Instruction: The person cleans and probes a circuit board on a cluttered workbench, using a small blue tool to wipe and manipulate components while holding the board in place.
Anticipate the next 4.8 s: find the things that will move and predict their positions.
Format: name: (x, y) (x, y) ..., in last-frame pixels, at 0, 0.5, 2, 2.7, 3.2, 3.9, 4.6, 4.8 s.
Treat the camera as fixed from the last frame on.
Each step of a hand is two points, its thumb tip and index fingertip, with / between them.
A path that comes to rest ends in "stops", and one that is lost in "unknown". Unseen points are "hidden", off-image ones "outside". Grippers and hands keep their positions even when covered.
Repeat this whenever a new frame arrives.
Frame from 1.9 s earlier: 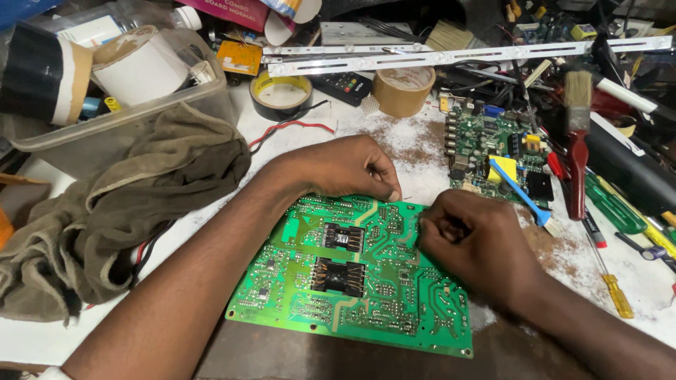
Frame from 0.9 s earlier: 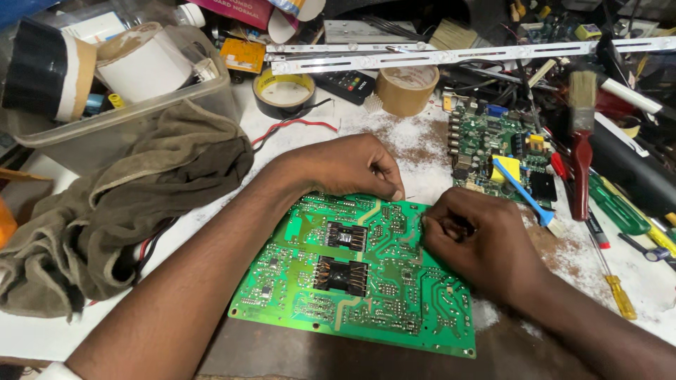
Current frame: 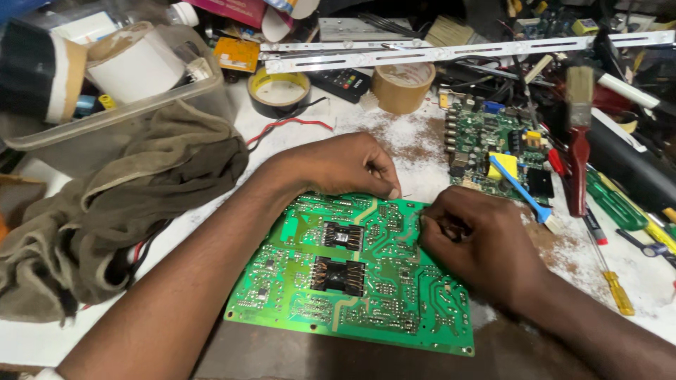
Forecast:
small blue brush: (522, 191) (522, 191) (516, 168) (464, 199) (440, 202) (432, 216) (448, 192) (437, 216)
small blade with copper-red handle: (452, 224) (454, 224) (503, 207) stops
right hand: (427, 231)/(435, 229) (431, 227)/(442, 229) (530, 196)/(538, 177) (456, 215)/(446, 200) (444, 216)/(437, 201) (438, 219)/(437, 204) (439, 216)/(439, 202) (433, 226)/(433, 213)

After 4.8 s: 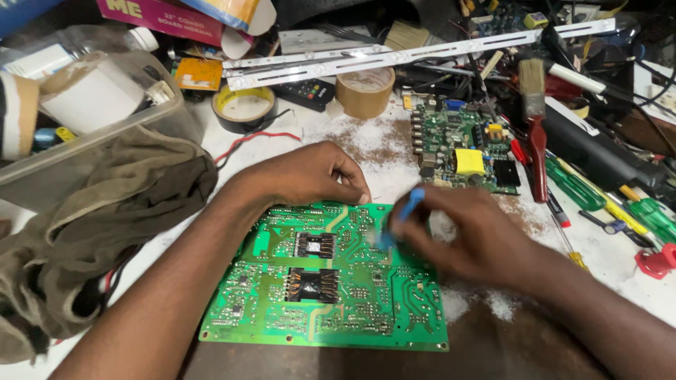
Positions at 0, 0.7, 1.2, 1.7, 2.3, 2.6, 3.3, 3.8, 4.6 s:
small blue brush: (402, 215) (403, 220) (476, 127) (522, 183) stops
small blade with copper-red handle: (465, 200) (465, 200) (465, 200) (465, 200) (465, 200) (461, 210) (418, 203) (418, 218) (414, 220)
right hand: (400, 225)/(399, 213) (404, 229)/(401, 215) (469, 150)/(485, 147) (493, 199)/(491, 198) (494, 198)/(485, 177) (478, 218)/(478, 209) (412, 215)/(407, 201) (399, 223)/(401, 215) (402, 225)/(403, 216)

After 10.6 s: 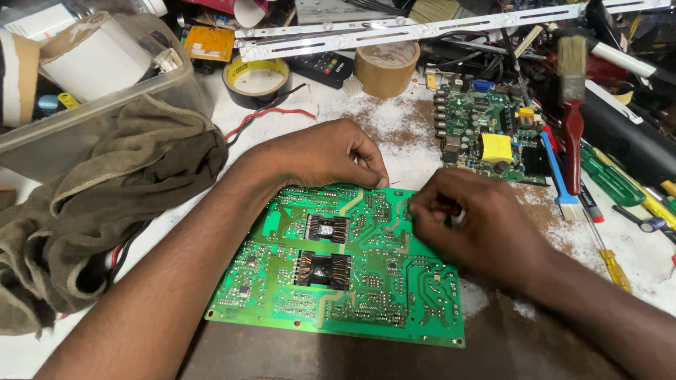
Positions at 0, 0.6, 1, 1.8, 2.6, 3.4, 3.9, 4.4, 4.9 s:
small blue brush: (557, 172) (557, 172) (557, 172) (557, 172) (557, 172) (557, 172) (557, 172) (564, 168) (613, 123)
small blade with copper-red handle: (443, 210) (441, 210) (451, 196) (429, 191) (431, 194) (448, 179) (460, 194) stops
paintbrush with dark red handle: (571, 108) (571, 108) (571, 108) (571, 108) (571, 108) (571, 108) (571, 108) (581, 108) (590, 116)
right hand: (418, 225)/(418, 220) (418, 215)/(425, 209) (422, 205)/(423, 201) (424, 202)/(417, 191) (421, 209)/(416, 199) (433, 185)/(433, 177) (541, 172)/(565, 166) (550, 198)/(569, 174) (574, 155)/(592, 157)

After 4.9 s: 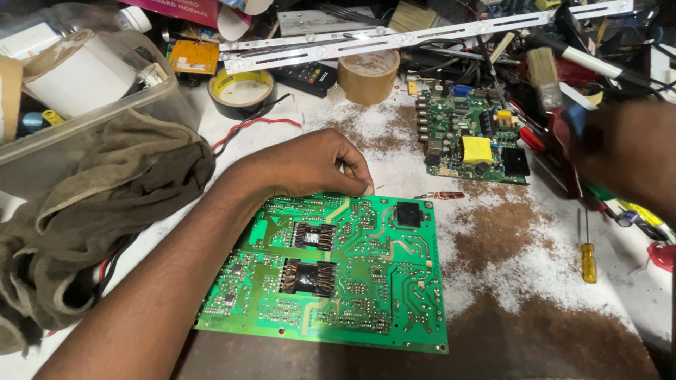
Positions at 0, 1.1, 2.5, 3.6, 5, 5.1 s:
small blue brush: (576, 122) (442, 198) (426, 190) (406, 172) stops
small blade with copper-red handle: (441, 195) (441, 195) (441, 195) (441, 195) (428, 200) (428, 202)
right hand: (550, 151)/(567, 153) (407, 206)/(406, 199) (412, 198)/(405, 212) (460, 165)/(476, 158) (411, 211)/(413, 202) (408, 211)/(411, 202)

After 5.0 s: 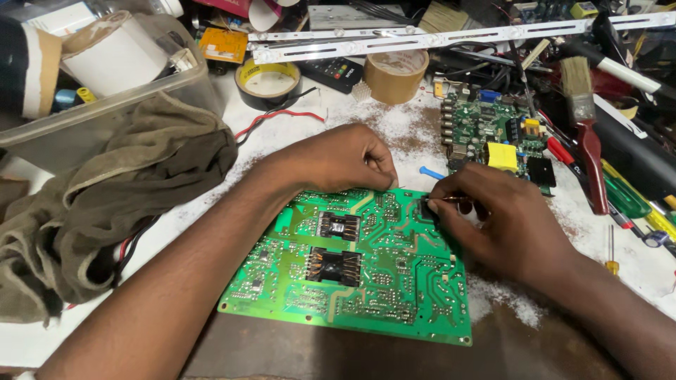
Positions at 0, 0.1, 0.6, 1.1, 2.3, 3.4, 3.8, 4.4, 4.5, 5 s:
small blade with copper-red handle: (454, 201) (454, 203) (450, 205) (449, 210) (453, 209) stops
right hand: (437, 209)/(439, 201) (434, 210)/(437, 201) (428, 209)/(432, 203) (427, 217)/(429, 209) (431, 219)/(437, 212) stops

